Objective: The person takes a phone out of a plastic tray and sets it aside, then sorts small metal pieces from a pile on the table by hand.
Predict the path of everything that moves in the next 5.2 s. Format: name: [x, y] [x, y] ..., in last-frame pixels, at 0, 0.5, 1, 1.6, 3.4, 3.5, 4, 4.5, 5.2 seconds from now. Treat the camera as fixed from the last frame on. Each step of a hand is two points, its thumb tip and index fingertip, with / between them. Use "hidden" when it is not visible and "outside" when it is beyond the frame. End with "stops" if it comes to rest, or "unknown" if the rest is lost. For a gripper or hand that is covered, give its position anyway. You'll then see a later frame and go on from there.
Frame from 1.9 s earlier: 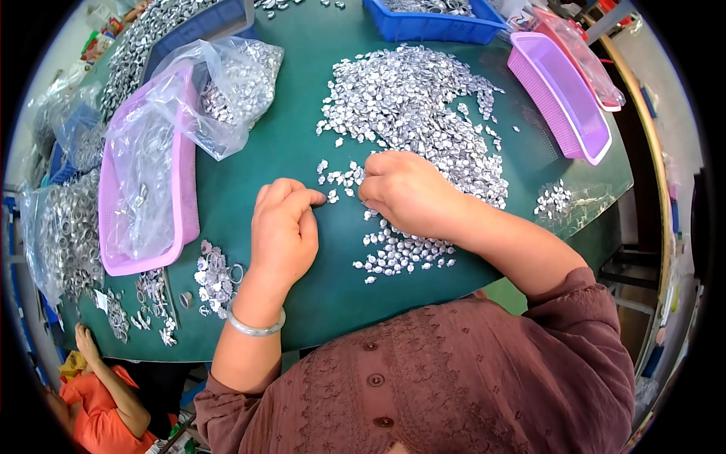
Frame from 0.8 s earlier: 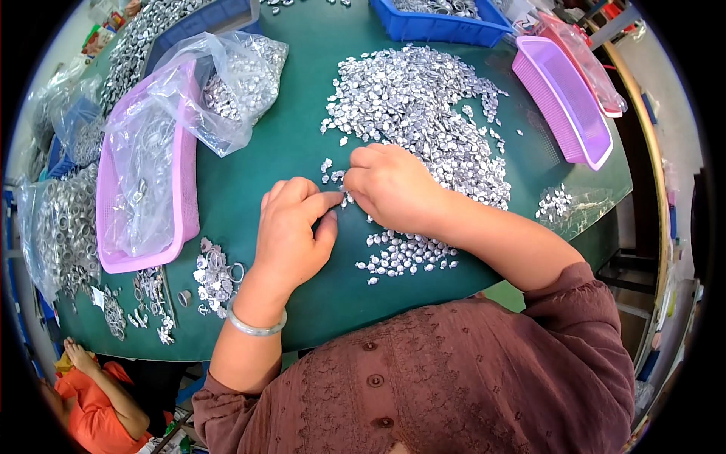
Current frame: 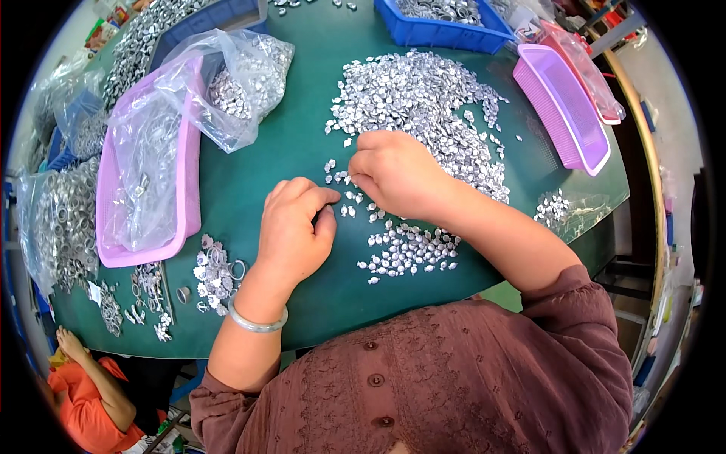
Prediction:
left hand: [321, 208]/[333, 197] [323, 211]/[334, 200] [320, 214]/[330, 205] [318, 217]/[327, 204] [325, 219]/[355, 206] [328, 215]/[353, 200] [366, 194]/[362, 190] [356, 202]/[359, 195] [370, 213]/[373, 209]
right hand: [355, 180]/[363, 180] [348, 172]/[348, 169] [370, 88]/[372, 97] outside [385, 192]/[387, 190] [384, 189]/[383, 185] [387, 194]/[384, 193] [395, 190]/[395, 190] [403, 186]/[398, 184]

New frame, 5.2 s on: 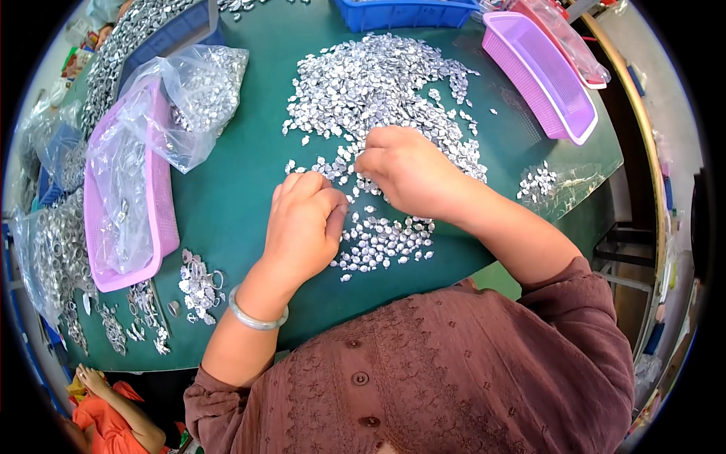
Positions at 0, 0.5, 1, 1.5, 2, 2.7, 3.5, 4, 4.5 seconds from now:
left hand: [338, 208]/[340, 205] [334, 204]/[351, 191] [346, 200]/[349, 190] [349, 193]/[351, 189] [353, 208]/[358, 202] [361, 209]/[369, 205] [334, 235]/[359, 233] [329, 228]/[360, 212] [333, 220]/[362, 205]
right hand: [370, 176]/[365, 175] [369, 191]/[372, 190] [369, 197]/[368, 195] [387, 191]/[386, 192] [377, 194]/[375, 191] [392, 226]/[396, 225] [402, 238]/[390, 230] [406, 214]/[388, 201] [384, 215]/[387, 212]

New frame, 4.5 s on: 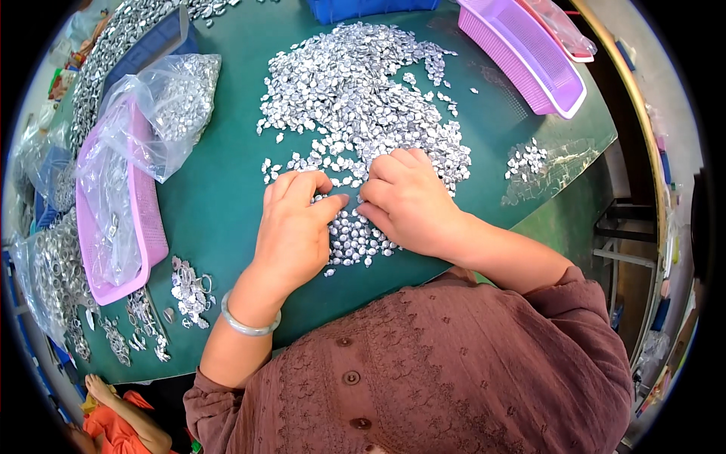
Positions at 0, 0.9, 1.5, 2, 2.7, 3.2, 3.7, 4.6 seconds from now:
left hand: [314, 215]/[343, 198] [306, 211]/[329, 194] [323, 197]/[330, 199] [319, 197]/[327, 201] [307, 191]/[320, 191] [281, 188]/[287, 183] [275, 200]/[284, 193] [264, 212]/[278, 204]
right hand: [366, 206]/[369, 202] [364, 188]/[363, 187] [338, 197]/[335, 188] [336, 199]/[333, 187] [333, 172]/[333, 165] outside [383, 193]/[356, 180] [358, 203]/[327, 194]

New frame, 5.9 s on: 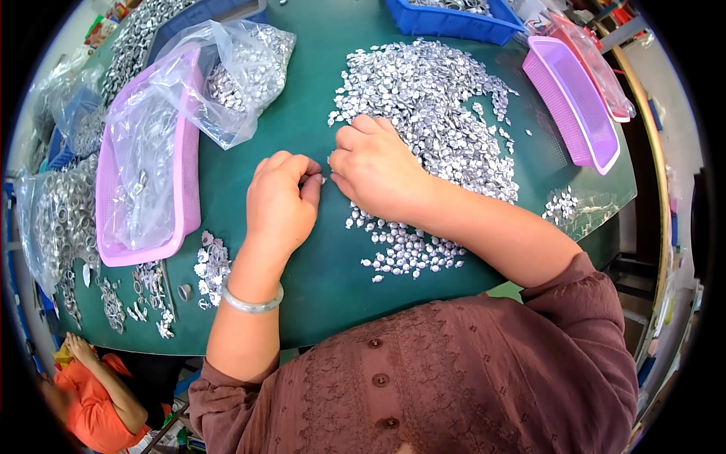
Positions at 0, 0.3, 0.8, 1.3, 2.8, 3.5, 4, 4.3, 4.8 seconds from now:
small silver metal piece: [323, 179] [343, 184] stops
left hand: [311, 176]/[312, 173] [298, 170]/[304, 164] [324, 168]/[324, 157] [312, 165]/[313, 154] [312, 181]/[338, 167] [314, 180]/[339, 166] [316, 178]/[347, 157] stops
right hand: [341, 176]/[342, 173] [358, 187]/[350, 186] [340, 160]/[339, 158] [339, 150]/[335, 150] [359, 164]/[357, 161] [358, 160]/[359, 160] [371, 150]/[370, 151] [368, 150]/[369, 151] [388, 145]/[382, 144]

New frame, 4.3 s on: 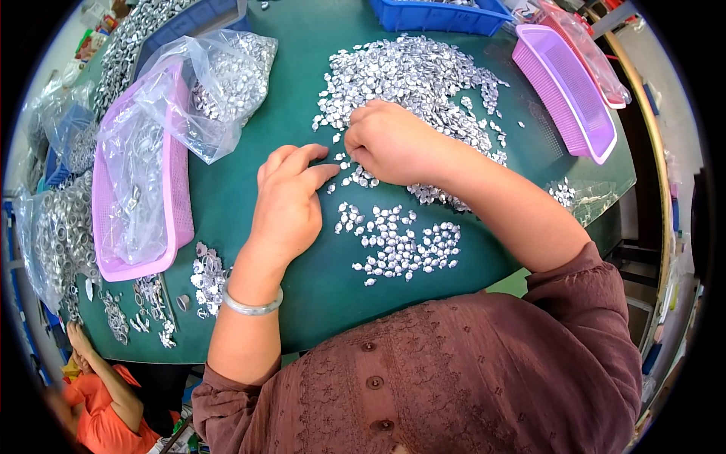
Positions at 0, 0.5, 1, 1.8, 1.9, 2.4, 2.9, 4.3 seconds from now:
left hand: [303, 189]/[332, 169] [302, 185]/[333, 166] [311, 194]/[340, 182] [312, 192]/[339, 178] [312, 192]/[340, 176] [336, 192]/[353, 177] [355, 192]/[355, 185] [325, 195]/[355, 168]
right hand: [356, 152]/[357, 153] [375, 146]/[370, 145] [357, 167]/[356, 164] [378, 143]/[375, 144] [381, 152]/[378, 150] [365, 163]/[367, 161] [368, 153]/[370, 154] [396, 201]/[384, 194]

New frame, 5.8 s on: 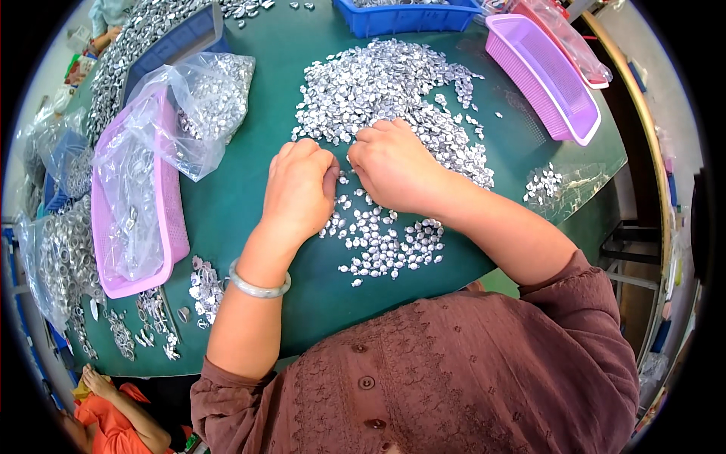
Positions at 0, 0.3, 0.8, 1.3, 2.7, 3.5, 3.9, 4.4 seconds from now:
left hand: [332, 172]/[333, 167] [325, 170]/[327, 166] [299, 172]/[311, 167] [313, 186]/[338, 173] [315, 184]/[338, 179] [325, 190]/[353, 178] [333, 198]/[366, 190] [343, 199]/[368, 190]
right hand: [366, 171]/[359, 167] [372, 172]/[363, 168] [381, 166]/[356, 154] [392, 188]/[366, 181] [374, 173]/[366, 168] [399, 194]/[380, 185] [399, 190]/[391, 182] [413, 207]/[403, 199]

